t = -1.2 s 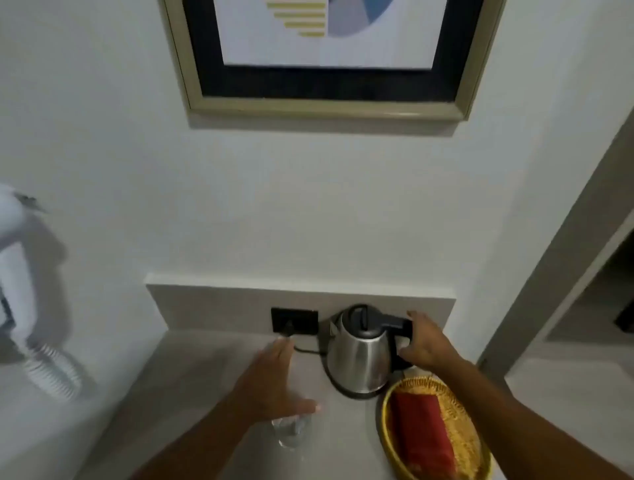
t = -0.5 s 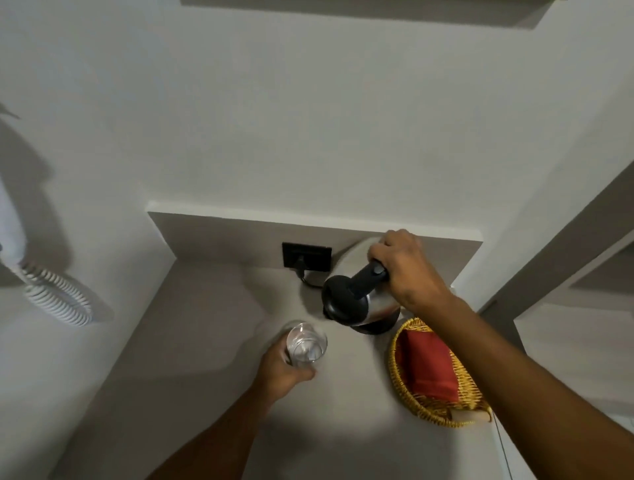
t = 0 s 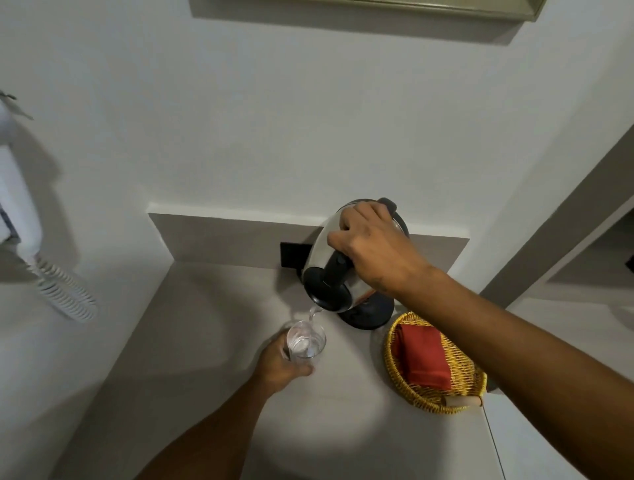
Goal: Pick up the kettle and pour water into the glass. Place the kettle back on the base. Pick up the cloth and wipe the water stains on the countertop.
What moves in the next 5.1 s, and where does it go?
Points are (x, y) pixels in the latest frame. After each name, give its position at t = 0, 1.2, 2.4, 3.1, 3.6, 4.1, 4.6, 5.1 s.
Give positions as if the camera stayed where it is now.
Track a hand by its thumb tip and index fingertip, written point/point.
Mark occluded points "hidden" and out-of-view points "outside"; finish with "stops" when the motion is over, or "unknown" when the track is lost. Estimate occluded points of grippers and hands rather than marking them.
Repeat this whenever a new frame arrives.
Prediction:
stainless steel electric kettle: (352, 262) (355, 267) (366, 281) (373, 281) stops
clear drinking glass: (304, 340) (305, 343) (304, 343) (305, 343) (305, 343) (309, 342) (247, 333) (234, 344)
red cloth: (423, 355) (423, 355) (423, 355) (425, 352) (423, 351) (356, 353) (295, 361) (281, 362)
left hand: (314, 373)/(304, 332) (316, 374)/(303, 331) (315, 378)/(307, 338) (319, 376)/(302, 333) (313, 373)/(283, 327) (319, 367)/(307, 321) (257, 360)/(236, 315) (251, 366)/(230, 325)
right hand: (350, 249)/(343, 246) (349, 241)/(339, 241) (404, 265)/(401, 255) (398, 336)/(431, 323) (398, 344)/(422, 328) (339, 370)/(360, 336) (267, 377)/(278, 351) (251, 378)/(260, 354)

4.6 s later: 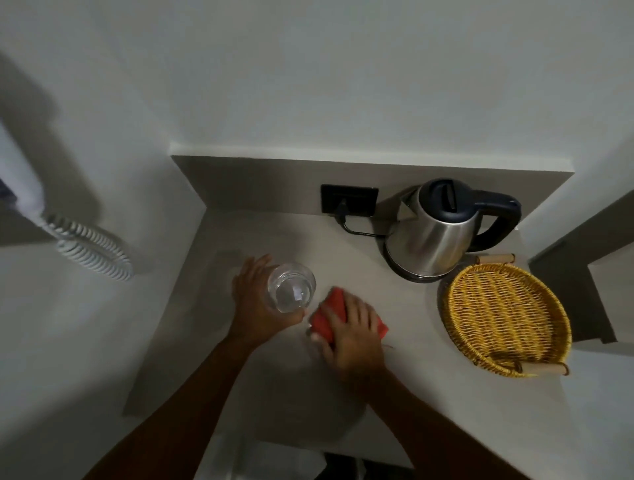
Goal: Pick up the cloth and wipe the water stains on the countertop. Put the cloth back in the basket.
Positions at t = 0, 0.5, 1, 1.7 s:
clear drinking glass: (290, 288) (279, 302) (326, 291) (350, 293)
red cloth: (344, 317) (328, 317) (404, 307) (422, 298)
left hand: (304, 317)/(277, 269) (299, 325)/(272, 281) (342, 319)/(325, 278) (360, 330)/(345, 284)
right hand: (314, 333)/(325, 305) (298, 333)/(305, 308) (378, 310)/(390, 289) (402, 305)/(419, 281)

